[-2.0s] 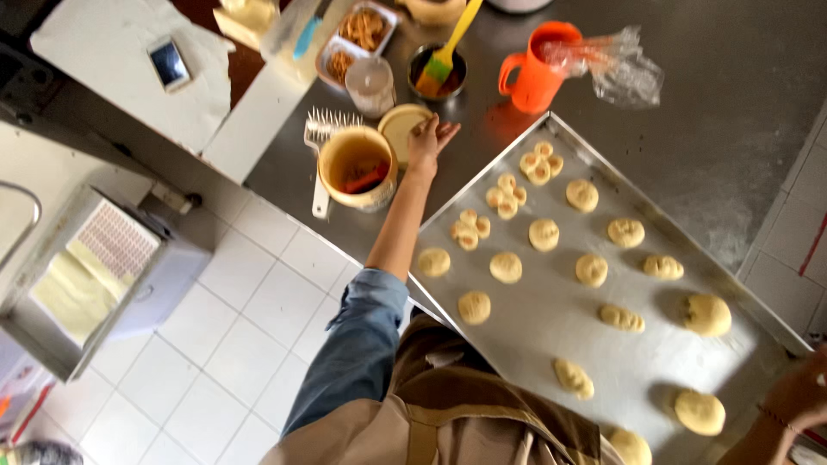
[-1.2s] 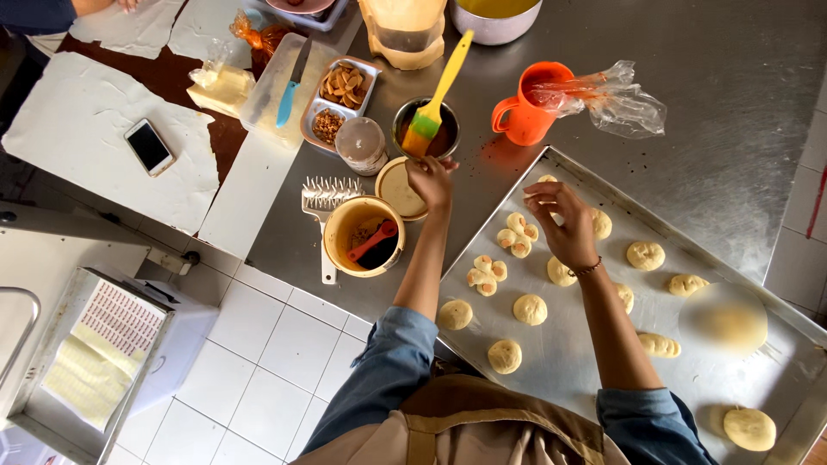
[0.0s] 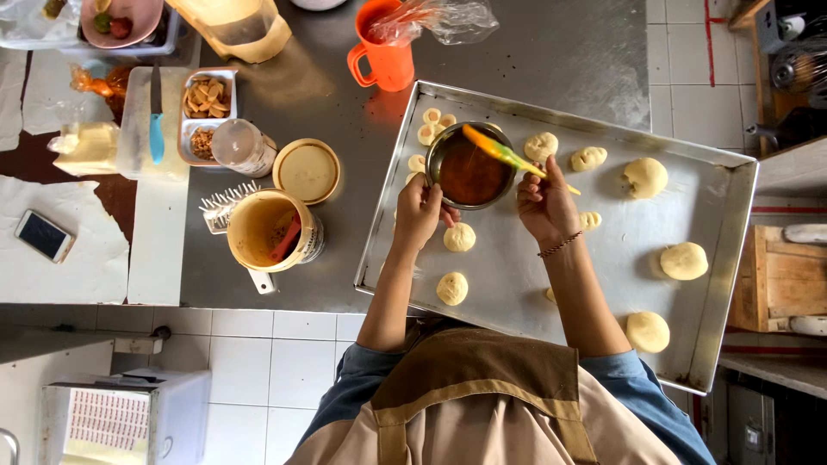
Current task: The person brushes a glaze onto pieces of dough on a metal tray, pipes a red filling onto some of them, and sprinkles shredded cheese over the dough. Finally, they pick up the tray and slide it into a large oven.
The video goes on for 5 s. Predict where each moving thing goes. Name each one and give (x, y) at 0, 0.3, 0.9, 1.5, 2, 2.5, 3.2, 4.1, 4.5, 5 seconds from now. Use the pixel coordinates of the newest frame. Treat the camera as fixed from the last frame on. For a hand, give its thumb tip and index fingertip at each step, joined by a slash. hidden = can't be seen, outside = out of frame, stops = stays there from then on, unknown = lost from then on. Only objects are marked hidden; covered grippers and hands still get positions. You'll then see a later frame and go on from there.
small steel bowl of glaze: (470, 165) (421, 163) (381, 168) (374, 164) (385, 170) (385, 173) (405, 177) stops
yellow and green pastry brush: (519, 161) (556, 127) (493, 129) (555, 118) (558, 132) (562, 141) (539, 195) (517, 235) (518, 232) (513, 251)
left hand: (437, 184)/(441, 191) (394, 186)/(397, 197) (357, 194)/(362, 201) (353, 194)/(357, 203) (361, 196)/(363, 208) (362, 200)/(364, 213) (375, 197)/(377, 211) (376, 202)/(376, 216) stops
right hand: (562, 152)/(547, 164) (591, 121)/(573, 133) (514, 111)/(507, 121) (571, 103)/(559, 115) (568, 117)/(561, 126) (583, 128)/(574, 138) (547, 181)/(542, 187) (524, 222)/(518, 228) (531, 219)/(524, 225) (525, 239)/(519, 246)

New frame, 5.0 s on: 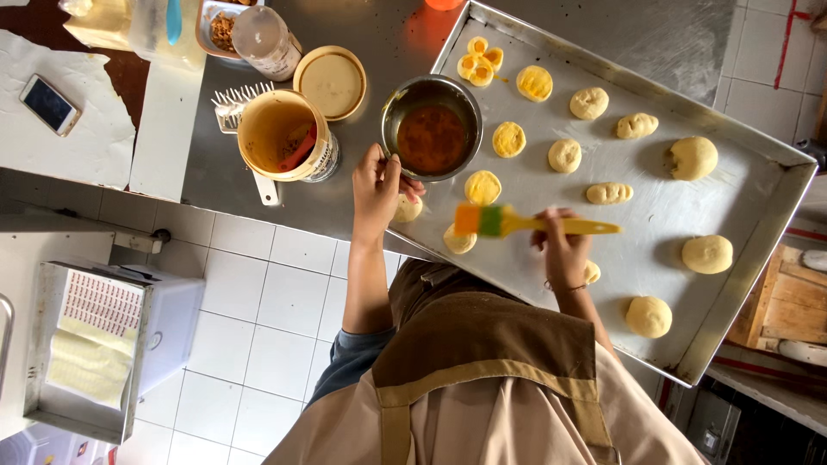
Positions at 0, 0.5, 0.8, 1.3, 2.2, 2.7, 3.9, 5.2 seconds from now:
small steel bowl of glaze: (432, 128) (432, 132) (427, 133) (434, 138) (383, 128) (384, 134) (411, 130) (399, 124)
yellow and green pastry brush: (535, 223) (521, 234) (534, 241) (527, 142) (467, 191) (468, 196) (498, 106) (511, 169)
left hand: (396, 154)/(395, 170) (397, 158)/(396, 173) (394, 161)/(392, 176) (400, 165)/(401, 176) (356, 159)/(359, 171) (358, 163)/(359, 175) (382, 158)/(382, 169) (370, 150)/(371, 164)
right hand: (549, 213)/(540, 219) (536, 221)/(529, 228) (545, 231)/(539, 237) (546, 129)/(539, 138) (472, 173)/(469, 183) (474, 184)/(473, 189) (533, 87)/(520, 105) (524, 151)/(516, 161)

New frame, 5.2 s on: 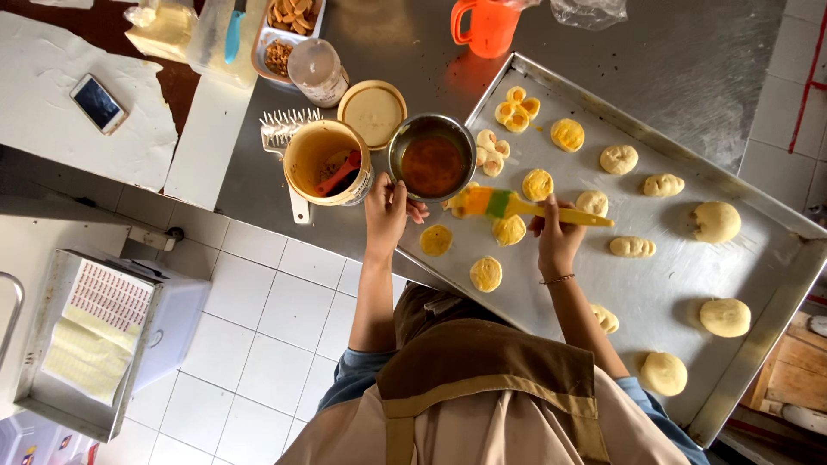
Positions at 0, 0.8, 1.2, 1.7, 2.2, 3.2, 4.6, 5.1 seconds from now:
small steel bowl of glaze: (432, 158) (440, 153) (440, 158) (459, 160) (540, 179) (536, 150) (551, 170) (586, 193)
yellow and green pastry brush: (534, 211) (537, 161) (558, 189) (624, 168) (631, 210) (678, 195) (639, 249) (713, 272)
left hand: (401, 179)/(401, 192) (409, 178)/(404, 193) (409, 177)/(405, 192) (428, 177)/(425, 189) (503, 183)/(501, 195) (498, 161)/(504, 170) (511, 180)/(507, 191) (548, 196)/(543, 205)
right hand: (548, 195)/(539, 203) (549, 150)/(542, 160) (571, 173)/(563, 182) (640, 159)/(623, 167) (648, 201)/(630, 206) (697, 184)/(682, 190) (660, 245)/(647, 250) (749, 281)/(727, 279)

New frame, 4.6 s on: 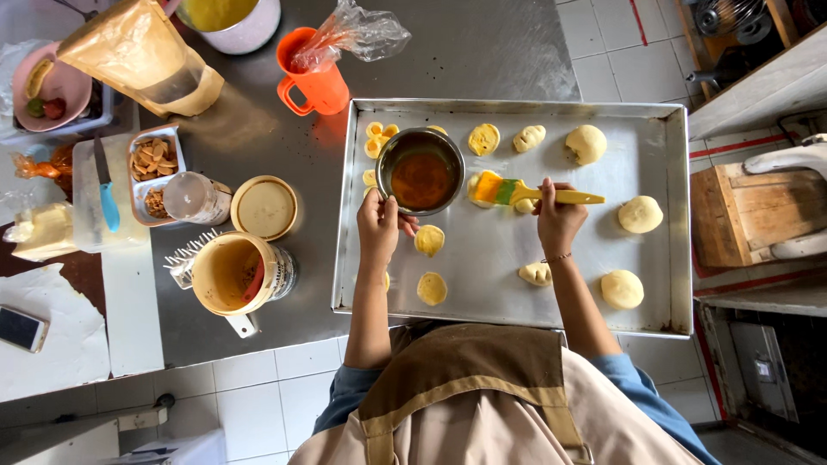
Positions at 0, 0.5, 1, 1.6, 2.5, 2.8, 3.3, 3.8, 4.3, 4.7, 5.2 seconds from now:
small steel bowl of glaze: (420, 172) (459, 174) (496, 162) (492, 142) (448, 145) (451, 144) (460, 145) (477, 148) (490, 148) (515, 159) (531, 171)
yellow and green pastry brush: (536, 194) (581, 186) (601, 164) (624, 126) (592, 150) (639, 155) (654, 183) (693, 241) (692, 261) (640, 231) (628, 192)
left hand: (393, 197)/(395, 207) (431, 193)/(432, 202) (468, 178)/(467, 186) (462, 162)/(463, 169) (422, 172)/(424, 181) (423, 168)/(425, 179) (431, 168)/(434, 178) (446, 167)/(448, 179) (457, 166)/(459, 178) (482, 175)/(482, 183) (500, 185)/(500, 191)
right hand: (548, 182)/(543, 190) (609, 178)/(594, 186) (624, 156)/(609, 167) (656, 122)/(639, 131) (618, 137)/(606, 147) (670, 144)/(653, 155) (678, 175)/(661, 183) (721, 236)/(704, 241) (719, 261)/(705, 263) (685, 242)/(655, 234) (675, 197)/(641, 202)

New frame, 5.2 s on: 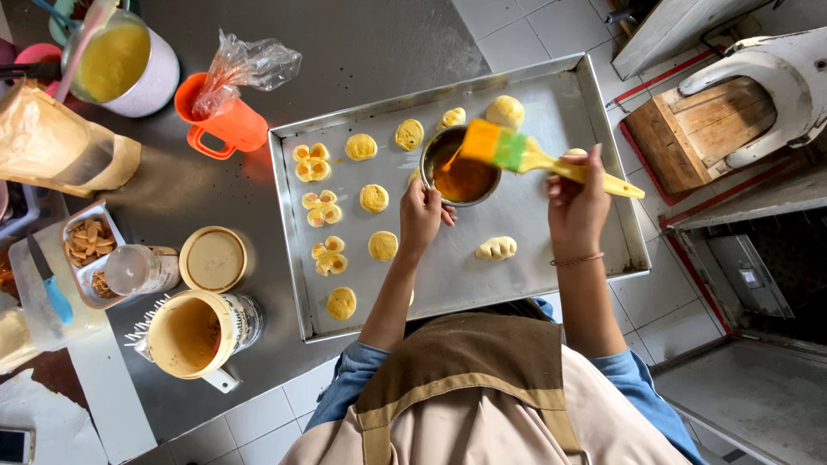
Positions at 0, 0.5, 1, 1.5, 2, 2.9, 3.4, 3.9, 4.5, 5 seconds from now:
small steel bowl of glaze: (460, 165) (416, 160) (411, 158) (429, 155) (441, 156) (433, 157) (408, 171) (263, 187) (150, 218) (120, 220)
yellow and green pastry brush: (550, 163) (529, 183) (572, 217) (565, 255) (655, 259) (669, 241) (524, 150) (300, 180) (151, 188) (127, 191)
left hand: (435, 188)/(437, 193) (395, 185)/(398, 191) (388, 185)/(393, 192) (401, 183)/(403, 194) (412, 182)/(416, 190) (407, 181)/(410, 191) (389, 199)/(391, 209) (275, 220)/(282, 225) (173, 221)/(183, 214) (226, 328)/(202, 347)
right hand: (593, 156)/(564, 169) (549, 165)/(533, 180) (598, 199)/(578, 213) (583, 238)/(567, 251) (690, 244)/(663, 258) (712, 233)/(680, 240) (579, 145)/(548, 151) (396, 219)/(394, 190) (416, 218)/(413, 206) (396, 224)/(392, 215)

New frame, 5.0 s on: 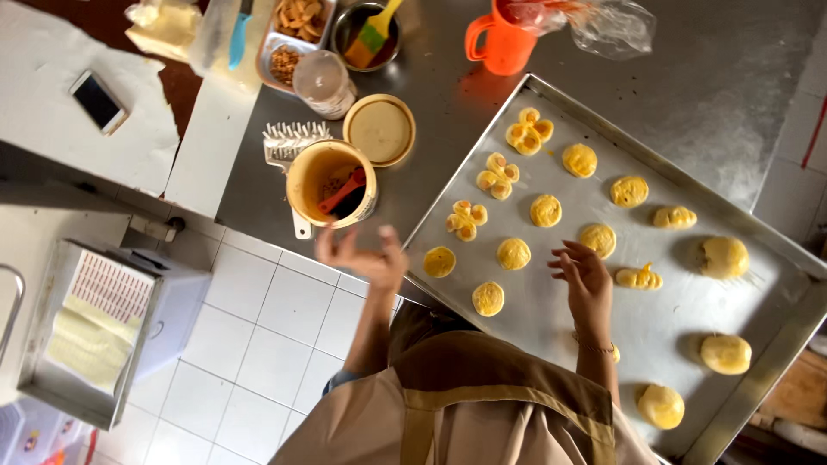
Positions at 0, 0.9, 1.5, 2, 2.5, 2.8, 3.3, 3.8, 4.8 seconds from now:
clear piping bag with red filling: (591, 22) (591, 22) outside (612, 15) (581, 84) (591, 80) (612, 91) (600, 99) (600, 124)
left hand: (386, 222)/(360, 222) (490, 100)/(463, 68) outside (621, 10)/outside (590, 80)/(597, 56) (597, 79)/(606, 60) (615, 95)/(612, 64) (601, 101)/(603, 79) (605, 128)/(609, 111)
right hand: (566, 258)/(565, 244) (589, 295)/(588, 282) (591, 238)/(590, 222) (546, 34)/(553, 16) (613, 79)/(617, 92) (588, 76)/(597, 60) (572, 96)/(577, 85) (545, 116)/(555, 103) (552, 155)/(552, 147)

